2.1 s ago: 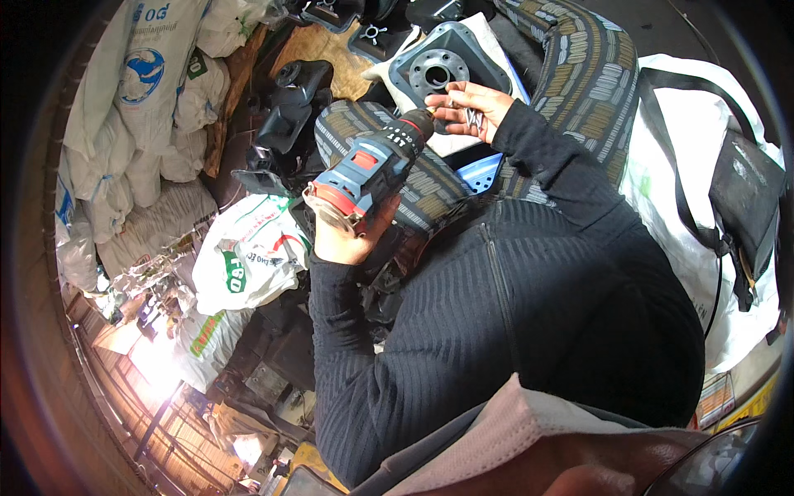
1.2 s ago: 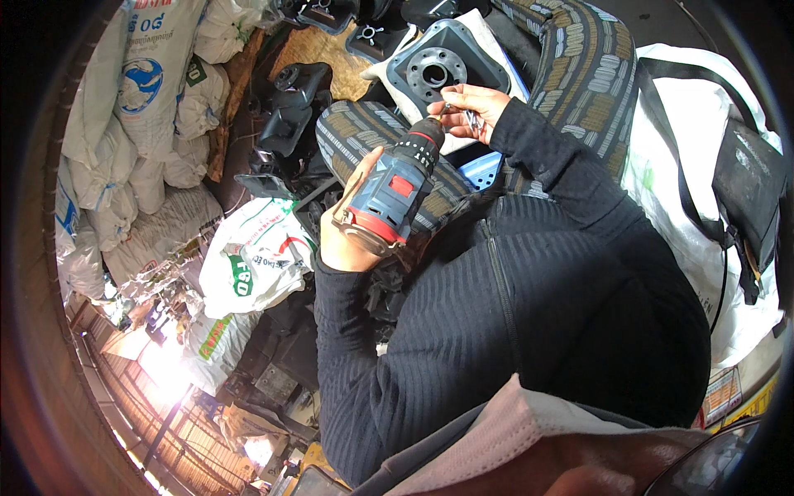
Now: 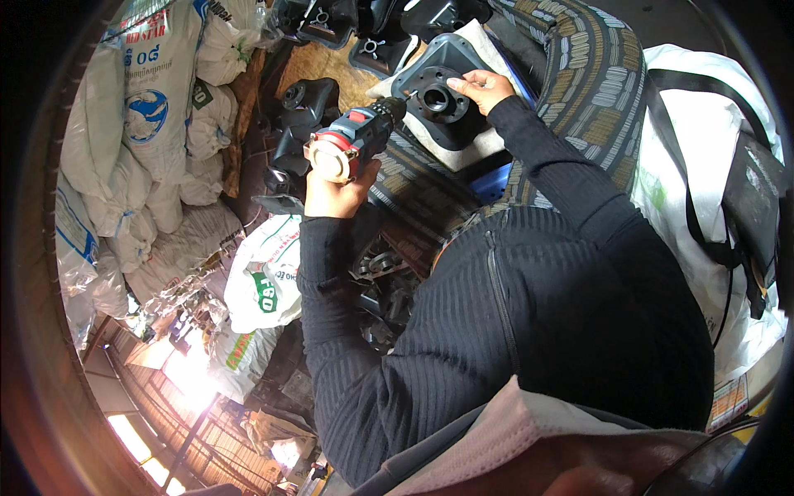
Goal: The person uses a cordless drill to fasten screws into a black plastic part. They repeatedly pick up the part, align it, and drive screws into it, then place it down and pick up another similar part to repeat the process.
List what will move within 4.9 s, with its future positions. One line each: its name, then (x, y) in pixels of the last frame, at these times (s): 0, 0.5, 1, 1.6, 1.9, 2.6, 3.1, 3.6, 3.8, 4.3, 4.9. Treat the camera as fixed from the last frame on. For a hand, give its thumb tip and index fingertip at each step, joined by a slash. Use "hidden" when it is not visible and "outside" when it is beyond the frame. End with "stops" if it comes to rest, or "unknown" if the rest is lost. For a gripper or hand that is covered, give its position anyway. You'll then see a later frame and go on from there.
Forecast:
blue and red cordless drill: (352, 138) (343, 126) (351, 118) (366, 124) (377, 147) (394, 178) (392, 177) (378, 188) (375, 186) (395, 199) (381, 167)
handful of silver screws: hidden hidden hidden hidden (494, 92) (481, 104) (482, 110) (491, 116) (482, 131) (482, 140) hidden
left hand: (371, 166)/(358, 143) (369, 158)/(359, 134) (365, 151)/(356, 129) (383, 150)/(368, 135) (404, 178)/(392, 153) (422, 213)/(409, 185) (417, 215)/(404, 187) (409, 222)/(389, 193) (404, 222)/(383, 194) (416, 230)/(404, 192) (401, 199)/(383, 179)
right hand: (446, 81)/(457, 79) (432, 77)/(444, 80) (441, 75)/(456, 80) (447, 78)/(460, 86) (491, 66)/(468, 60) (480, 79)/(449, 70) (472, 90)/(447, 85) (471, 87)/(454, 96) (461, 97)/(448, 115) (458, 113)/(450, 121) (472, 76)/(473, 81)

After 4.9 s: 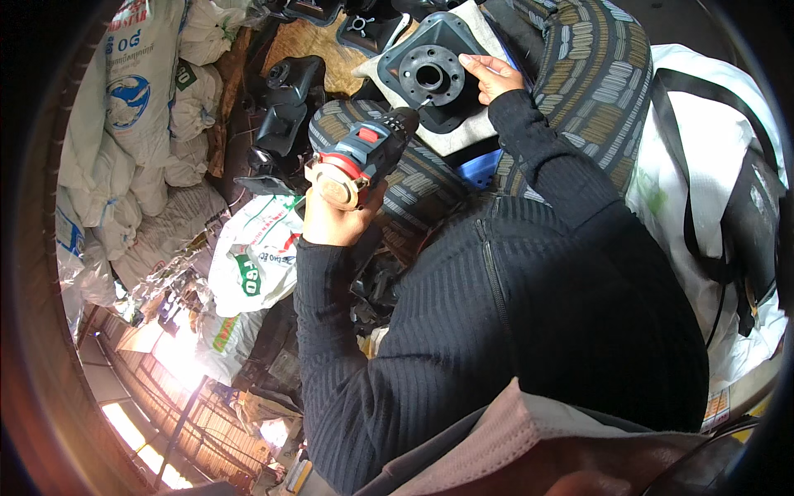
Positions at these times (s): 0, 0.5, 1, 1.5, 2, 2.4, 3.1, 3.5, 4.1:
blue and red cordless drill: (362, 153) (368, 94) (387, 140) (389, 153) (407, 161) (401, 153) (373, 167) (429, 222) (428, 216)
handful of silver screws: hidden hidden hidden (495, 89) (478, 97) (481, 101) (491, 96) (488, 88) (463, 99)
left hand: (383, 187)/(364, 165) (370, 133)/(370, 105) (372, 175)/(373, 157) (417, 188)/(408, 158) (424, 187)/(414, 161) (414, 183)/(406, 162) (393, 196)/(389, 171) (414, 251)/(409, 201) (415, 77)/(406, 68)
right hand: (464, 59)/(466, 63) (448, 66)/(457, 76) (446, 75)/(457, 84) (494, 57)/(476, 53) (476, 68)/(466, 61) (471, 66)/(456, 70) (476, 61)/(467, 61) (472, 59)/(452, 50) (445, 64)/(427, 73)

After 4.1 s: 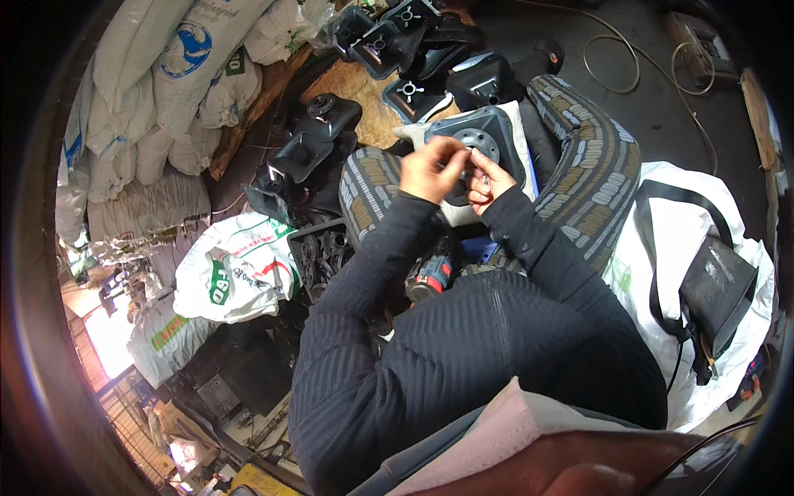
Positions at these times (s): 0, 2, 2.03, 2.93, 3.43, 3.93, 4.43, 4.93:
blue and red cordless drill: (433, 273) (420, 233) (421, 233) (419, 196) (427, 185) (437, 195) (430, 187) (409, 208)
handful of silver screws: (485, 182) (507, 199) (507, 200) hidden hidden hidden hidden (492, 180)
left hand: (457, 152)/(453, 142) (434, 260)/(432, 243) (434, 258)/(434, 244) (429, 226)/(424, 192) (432, 211)/(437, 186) (435, 215)/(448, 185) (434, 208)/(447, 182) (435, 240)/(432, 214)
right hand: (480, 150)/(463, 152) (508, 170)/(489, 165) (507, 170)/(489, 165) (488, 136)/(485, 143) (478, 143)/(474, 154) (477, 148)/(474, 165) (476, 148)/(472, 165) (500, 158)/(475, 147)

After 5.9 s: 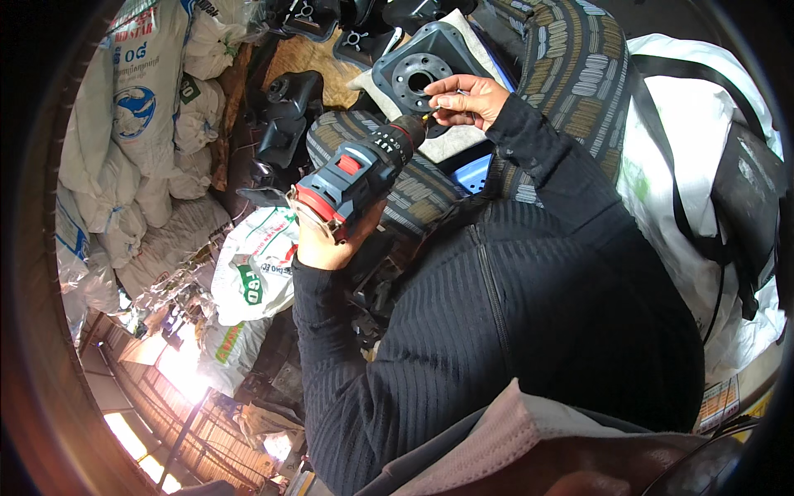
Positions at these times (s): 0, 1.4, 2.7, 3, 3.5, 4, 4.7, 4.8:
blue and red cordless drill: (356, 174) (358, 127) (415, 224) stops
black plastic horn with flange: (424, 74) (428, 80) (309, 158) (290, 141) stops
black plastic horn: (362, 47) (362, 47) (362, 47) (371, 47) (344, 66) (438, 88) stops
handful of silver screws: (469, 115) hidden (496, 69) (468, 71) (481, 70) (527, 48) (511, 65) (509, 68)
left hand: (375, 211)/(365, 185) (366, 120)/(383, 98) (297, 174)/(291, 178) (344, 63)/(341, 54) (344, 61)/(330, 60) (447, 98)/(435, 90) (336, 235)/(322, 235) (316, 250)/(307, 253)
right hand: (440, 98)/(427, 90) (437, 100)/(441, 100) (484, 58)/(476, 44) (456, 51)/(446, 43) (479, 48)/(470, 38) (506, 32)/(486, 16) (496, 28)/(487, 24) (488, 39)/(488, 40)

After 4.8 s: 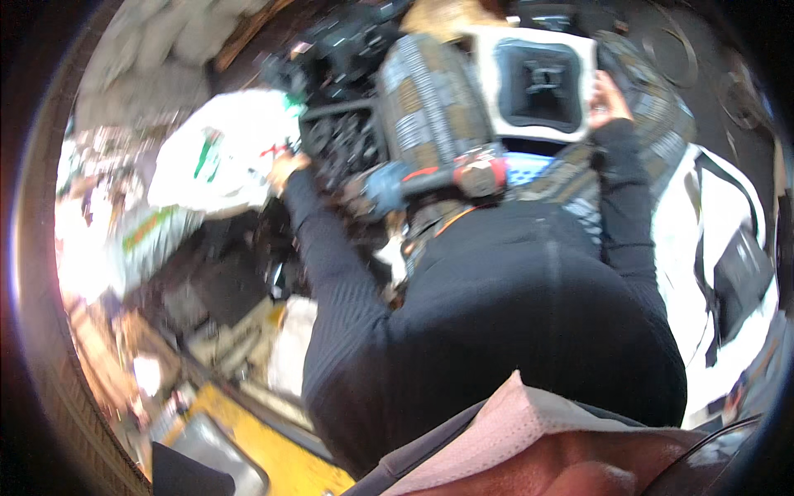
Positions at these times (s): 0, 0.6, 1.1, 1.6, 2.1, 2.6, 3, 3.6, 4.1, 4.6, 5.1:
blue and red cordless drill: (444, 181) (444, 181) (479, 157) (467, 117) (471, 126) (478, 131) (457, 80) (461, 48) (470, 46) (468, 58) (475, 58)
black plastic horn: (540, 84) (540, 84) (540, 84) (540, 84) (540, 84) (540, 84) (540, 78) (553, 72) stops
handful of silver screws: (606, 106) (592, 108) (576, 121) (567, 125) (561, 125) hidden hidden hidden hidden hidden hidden
left hand: (301, 157)/(286, 157) (526, 73)/(516, 61) (470, 167)/(480, 132) (494, 156)/(491, 122) (498, 158)/(504, 121) (497, 157)/(500, 106) (477, 109)/(477, 74) (482, 85)/(475, 50) (488, 80)/(489, 50) (486, 85)/(479, 55) (495, 85)/(487, 53)
right hand: (598, 78)/(594, 78) (594, 80)/(589, 78) (575, 94)/(565, 86) (569, 93)/(557, 94) (558, 91)/(551, 98) (557, 92)/(549, 104) (545, 75)/(543, 87) (549, 61)/(549, 75) (545, 67)/(545, 77) (541, 78)/(541, 82) (545, 77)/(541, 81)

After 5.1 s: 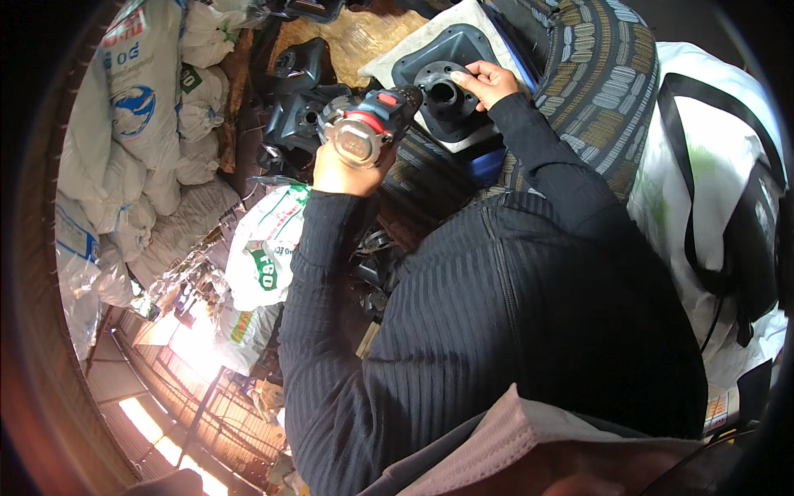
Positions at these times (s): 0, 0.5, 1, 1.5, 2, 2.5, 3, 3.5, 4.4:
blue and red cordless drill: (371, 126) (402, 206) (390, 200) (385, 211) (369, 205) (378, 162) (393, 109) (404, 163) (405, 193)
handful of silver screws: hidden (489, 109) (473, 128) (472, 152) (499, 107) hidden hidden hidden (489, 124)
left hand: (395, 150)/(372, 122) (427, 228)/(417, 210) (418, 225)/(409, 208) (405, 236)/(398, 220) (389, 235)/(377, 212) (397, 192)/(387, 164) (397, 150)/(401, 122) (404, 190)/(394, 147) (430, 220)/(424, 200)
right hand: (453, 75)/(456, 77) (488, 102)/(467, 72) (475, 133)/(452, 80) (480, 152)/(440, 95) (487, 93)/(475, 84) (465, 79)/(472, 73) (462, 84)/(469, 83) (462, 91)/(472, 93) (498, 117)/(467, 71)

